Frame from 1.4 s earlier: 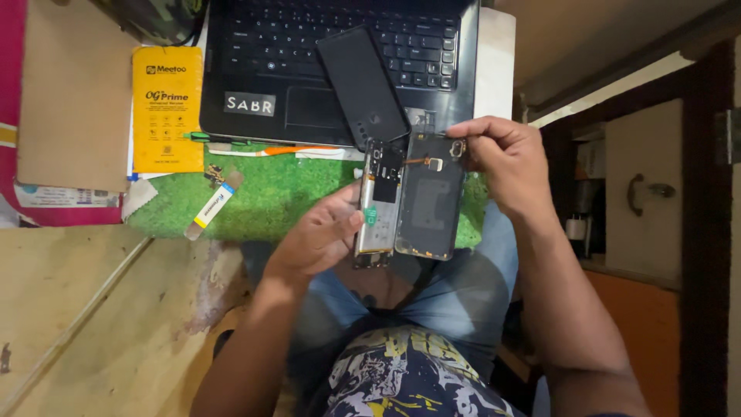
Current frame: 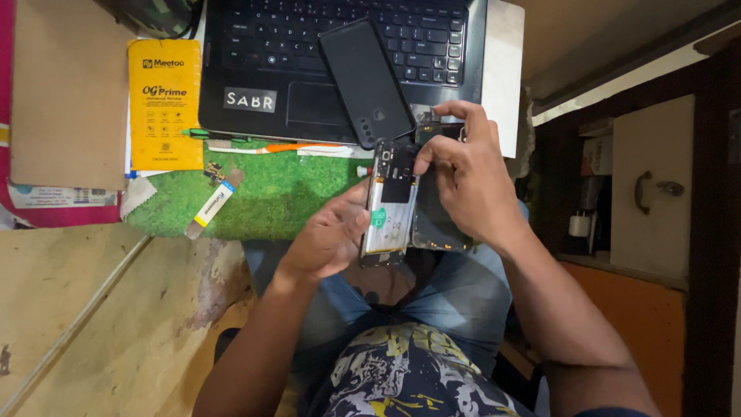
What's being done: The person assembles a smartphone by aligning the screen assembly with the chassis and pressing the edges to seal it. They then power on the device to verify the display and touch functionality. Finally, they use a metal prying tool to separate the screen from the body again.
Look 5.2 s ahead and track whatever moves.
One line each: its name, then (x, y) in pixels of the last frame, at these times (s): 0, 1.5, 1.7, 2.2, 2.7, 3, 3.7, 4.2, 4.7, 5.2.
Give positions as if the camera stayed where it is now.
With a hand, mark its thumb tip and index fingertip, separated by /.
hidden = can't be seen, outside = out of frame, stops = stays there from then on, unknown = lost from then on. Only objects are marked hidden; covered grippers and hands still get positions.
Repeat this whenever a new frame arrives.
open smartphone with exposed battery: (390, 204) (364, 206) (366, 206) (367, 205) (373, 211) (376, 214) (377, 211) (383, 214) (379, 188) (379, 181)
black phone back cover with flex cable: (435, 203) (402, 89) stops
red and white screwdriver: (364, 171) (386, 170) (387, 169) (435, 159) (498, 149) (503, 151) (502, 168) (493, 174) (521, 176) (482, 185)
left hand: (364, 215)/(391, 182) (354, 207)/(359, 183) (357, 205)/(362, 177) (358, 203)/(358, 174) (370, 217)/(369, 194) (371, 220)/(371, 200) (355, 202)/(363, 187) (362, 204)/(368, 188) (376, 180)/(374, 164) (393, 217)/(390, 159)
right hand: (446, 168)/(424, 165) (419, 177)/(404, 160) (416, 177)/(405, 160) (457, 172)/(447, 152) (491, 164)/(503, 150) (495, 166)/(509, 153) (490, 190)/(494, 166) (478, 196)/(487, 180) (494, 187)/(563, 142) (458, 193)/(511, 149)

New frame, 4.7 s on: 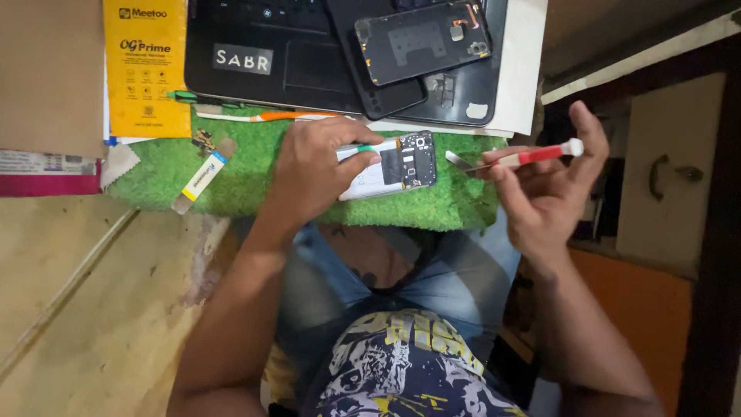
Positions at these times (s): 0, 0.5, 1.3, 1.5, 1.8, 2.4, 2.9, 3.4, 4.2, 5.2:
red and white screwdriver: (530, 156) (490, 163) (485, 158) (477, 163) (481, 166) (474, 167) (465, 178) (465, 178) (465, 178) (482, 152)
left hand: (377, 157)/(375, 140) (394, 197)/(393, 135) (392, 194)/(396, 130) (392, 192)/(396, 130) (397, 194)/(401, 140) (418, 183)/(427, 144) (399, 151)/(419, 132) (415, 179)/(414, 166) (417, 189)/(420, 173) (416, 190)/(420, 148)
right hand: (500, 167)/(576, 121) (462, 173)/(522, 127) (481, 155)/(496, 133) (486, 160)/(484, 135) (468, 162)/(487, 134) (473, 172)/(484, 143) (464, 187)/(471, 157) (455, 189)/(474, 154) (460, 181)/(474, 145) (488, 153)/(501, 123)

